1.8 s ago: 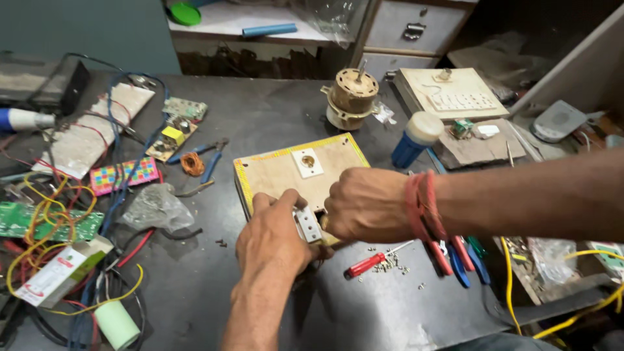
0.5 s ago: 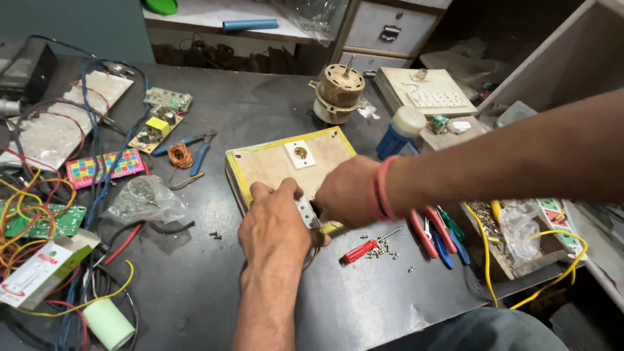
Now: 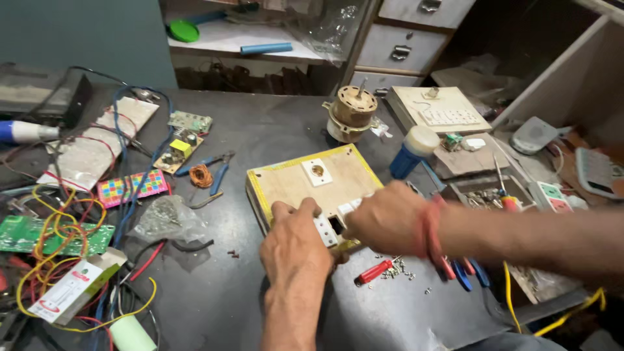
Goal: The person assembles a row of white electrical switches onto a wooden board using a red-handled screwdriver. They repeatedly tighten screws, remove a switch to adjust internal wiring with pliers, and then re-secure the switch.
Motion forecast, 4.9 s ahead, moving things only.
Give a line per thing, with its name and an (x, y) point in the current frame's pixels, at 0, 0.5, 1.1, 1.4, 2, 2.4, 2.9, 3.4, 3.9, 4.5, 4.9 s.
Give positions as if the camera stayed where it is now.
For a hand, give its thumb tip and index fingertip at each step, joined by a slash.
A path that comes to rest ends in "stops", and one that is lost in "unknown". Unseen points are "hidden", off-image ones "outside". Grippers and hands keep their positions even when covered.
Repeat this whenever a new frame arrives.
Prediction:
thin metal file: hidden (376, 184) (372, 230) hidden hidden hidden hidden hidden hidden hidden (400, 293)
left hand: (326, 247)/(312, 208) (340, 261)/(314, 209) (342, 262)/(316, 209) (343, 262)/(315, 205) (340, 259)/(315, 207) (338, 255)/(316, 207) (338, 260)/(314, 210) (342, 258)/(316, 206) (337, 259)/(314, 207) (338, 256)/(316, 207) (341, 262)/(315, 206)
right hand: (369, 231)/(367, 234) (365, 202)/(363, 194) (374, 247)/(362, 231) (369, 241)/(362, 237) (360, 239)/(365, 236) (342, 235)/(354, 221) (351, 236)/(361, 226) (347, 233)/(363, 224) (342, 231)/(357, 225) (362, 229)/(362, 224) (381, 299)/(383, 289)

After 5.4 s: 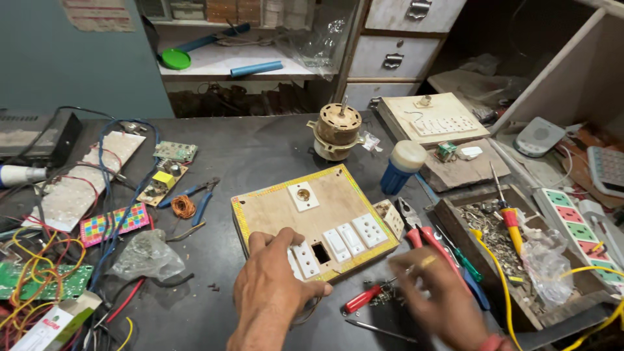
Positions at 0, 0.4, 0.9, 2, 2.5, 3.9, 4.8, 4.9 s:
left hand: (326, 294)/(297, 241) (326, 296)/(295, 243) (328, 292)/(295, 238) (325, 243)/(319, 238) (319, 242)/(311, 248) (318, 243)/(306, 258) stops
right hand: (396, 276)/(396, 266) (385, 284)/(378, 274) (393, 284)/(388, 276) (335, 254)/(330, 238) (332, 254)/(324, 247) (333, 250)/(328, 244) stops

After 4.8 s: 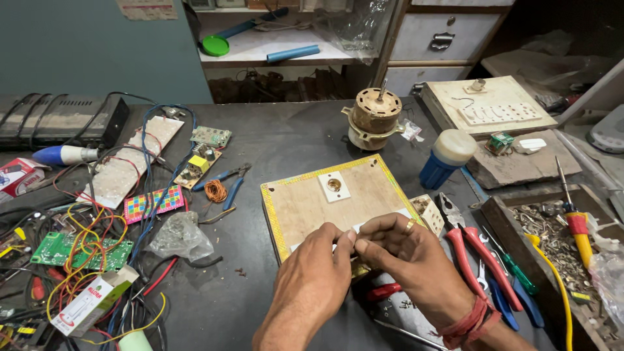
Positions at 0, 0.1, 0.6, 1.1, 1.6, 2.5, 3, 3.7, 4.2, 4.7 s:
left hand: (350, 236)/(336, 249) (350, 237)/(336, 249) (350, 236)/(337, 248) (350, 237)/(337, 248) (350, 239)/(338, 245) (308, 230)/(296, 232) (310, 231)/(298, 234) (311, 230)/(299, 232) (311, 229)/(299, 231) (336, 241)/(324, 244)
right hand: (364, 247)/(361, 235) (365, 244)/(360, 239) (365, 247)/(361, 237) (366, 245)/(363, 233) (364, 247)/(358, 238) (364, 266)/(356, 243) (363, 268)/(352, 251) (360, 267)/(362, 257) (359, 270)/(363, 260) (395, 281)/(392, 279)

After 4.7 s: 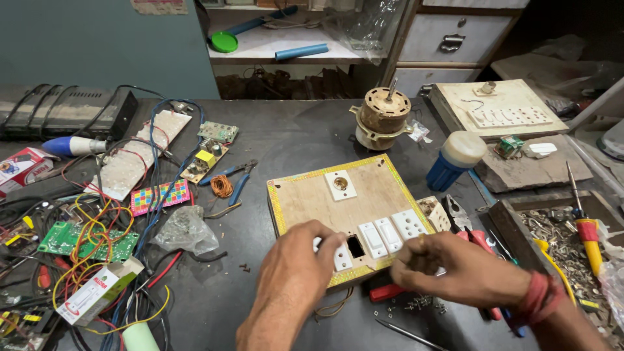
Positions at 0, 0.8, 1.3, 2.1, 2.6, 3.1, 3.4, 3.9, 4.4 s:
white rocker switch: (318, 244) (364, 278) (347, 252) (358, 241) (364, 244) (353, 244) stops
left hand: (340, 239)/(328, 241) (398, 284)/(372, 286) (306, 186)/(329, 191) (316, 195)/(353, 205) (319, 193)/(322, 196) (348, 261)/(332, 223) (353, 260)/(342, 222) (351, 264)/(342, 223) (352, 266)/(339, 224)
right hand: (399, 281)/(395, 279) (406, 317)/(409, 310) (355, 278)/(344, 231) (365, 271)/(352, 222) (367, 265)/(353, 223) (365, 265)/(355, 230) (363, 264)/(352, 220) (364, 265)/(351, 217) (415, 286)/(415, 286)

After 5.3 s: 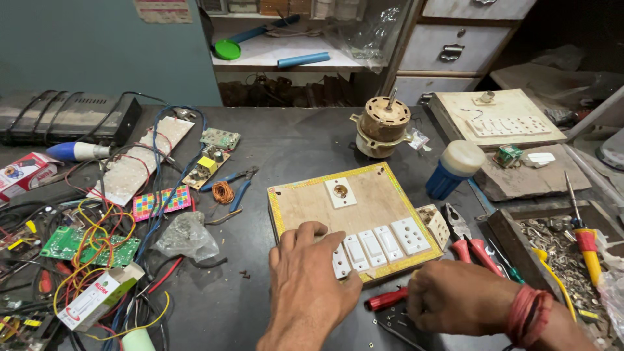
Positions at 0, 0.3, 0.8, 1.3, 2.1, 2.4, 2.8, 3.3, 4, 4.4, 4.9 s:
green-handled screwdriver: (511, 271) (511, 271) (511, 271) (511, 271) (511, 271) (511, 271) (511, 271) (511, 271) (511, 271) (528, 286) (522, 285)
right hand: (419, 328)/(419, 325) (436, 321)/(437, 321) (402, 331)/(406, 324) (398, 280)/(397, 280) (369, 270)/(362, 263) (369, 274)/(368, 262) (375, 277)/(370, 266) (376, 289)/(369, 273) (529, 276)/(530, 273) (515, 284)/(519, 277) (496, 263)/(499, 257)

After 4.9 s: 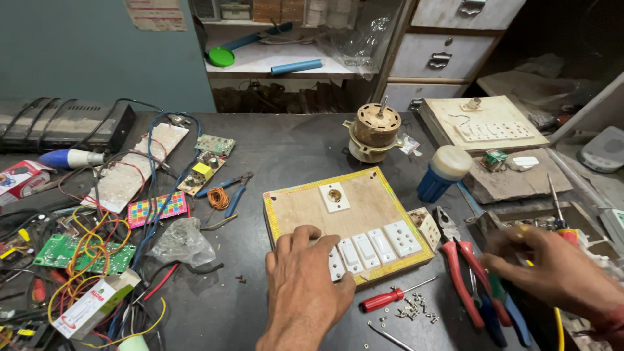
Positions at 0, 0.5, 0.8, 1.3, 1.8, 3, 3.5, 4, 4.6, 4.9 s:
green-handled screwdriver: (495, 283) (430, 267) (404, 251) (397, 276) (396, 247) (382, 248) (395, 244) (412, 236) (397, 240) (392, 241)
left hand: (348, 280)/(333, 238) (347, 279)/(334, 237) (368, 246)/(352, 230) (296, 193)/(309, 200) (355, 244)/(353, 245) (352, 253)/(348, 253) (356, 251)/(352, 252) (351, 285)/(339, 236) (347, 279)/(340, 243) (346, 279)/(339, 243)
right hand: (483, 265)/(486, 259) (426, 266)/(414, 255) (400, 255)/(388, 242) (369, 270)/(373, 258) (408, 242)/(398, 245) (383, 249)/(370, 259) (388, 241)/(380, 248) (384, 247)/(399, 207) (372, 251)/(387, 214) (367, 251)/(383, 214)

